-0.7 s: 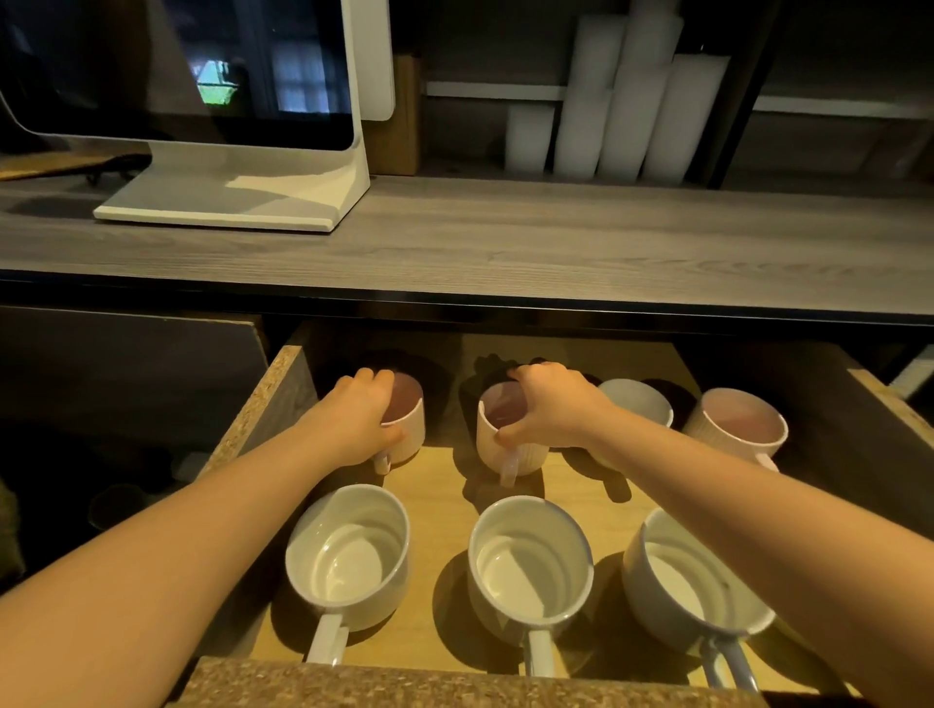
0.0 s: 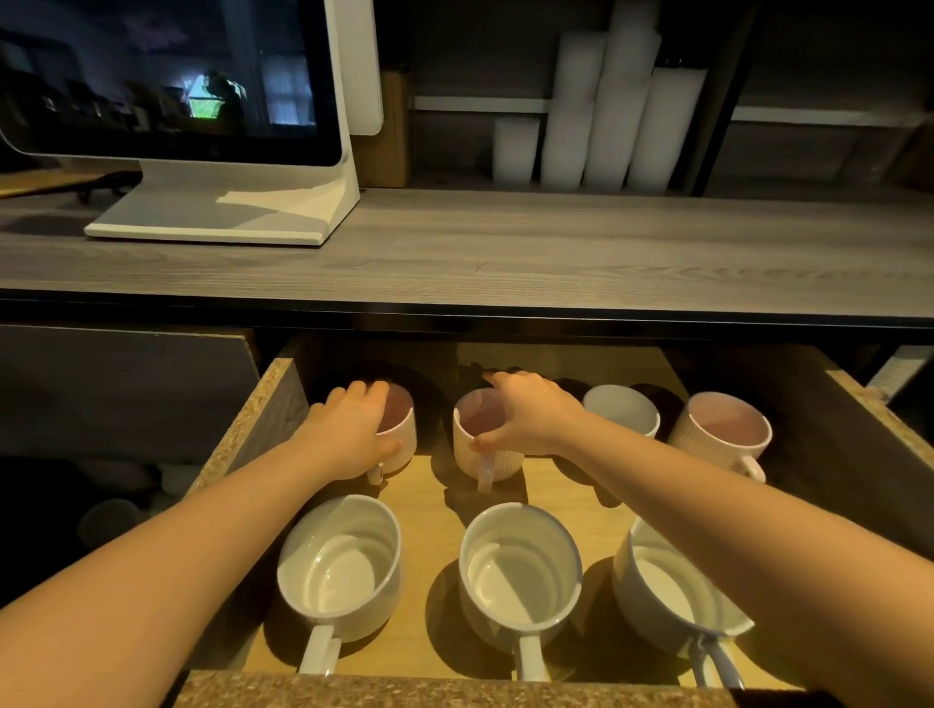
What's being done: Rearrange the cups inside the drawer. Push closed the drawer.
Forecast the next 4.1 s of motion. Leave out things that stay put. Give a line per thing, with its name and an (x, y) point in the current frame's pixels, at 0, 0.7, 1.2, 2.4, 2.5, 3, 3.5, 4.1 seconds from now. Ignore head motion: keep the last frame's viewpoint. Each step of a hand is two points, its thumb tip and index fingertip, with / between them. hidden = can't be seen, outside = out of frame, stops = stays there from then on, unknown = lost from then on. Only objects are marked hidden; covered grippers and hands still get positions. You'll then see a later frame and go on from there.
pink mug: (486, 434) (496, 434) (499, 435) (556, 506) (556, 506) hidden hidden hidden
small pale blue mug: (620, 413) (614, 432) (616, 439) (707, 513) (707, 513) (707, 513) hidden hidden
wooden drawer with gray front: (525, 547) (525, 547) (525, 547) (581, 609) (575, 573) (549, 455) (542, 429) (536, 407)
left hand: (404, 432)/(394, 377) (514, 444)/(498, 394) (519, 440)/(499, 387) (639, 668)/(566, 529) (616, 608)/(552, 512) (574, 444)/(536, 341) (566, 391)/(517, 316) (538, 361)/(520, 310)
right hand: (468, 433)/(480, 372) (586, 434)/(582, 397) (587, 443)/(585, 397) (781, 652)/(688, 571) (753, 600)/(679, 542) (626, 442)/(618, 354) (603, 393)/(622, 317) (588, 357)/(618, 316)

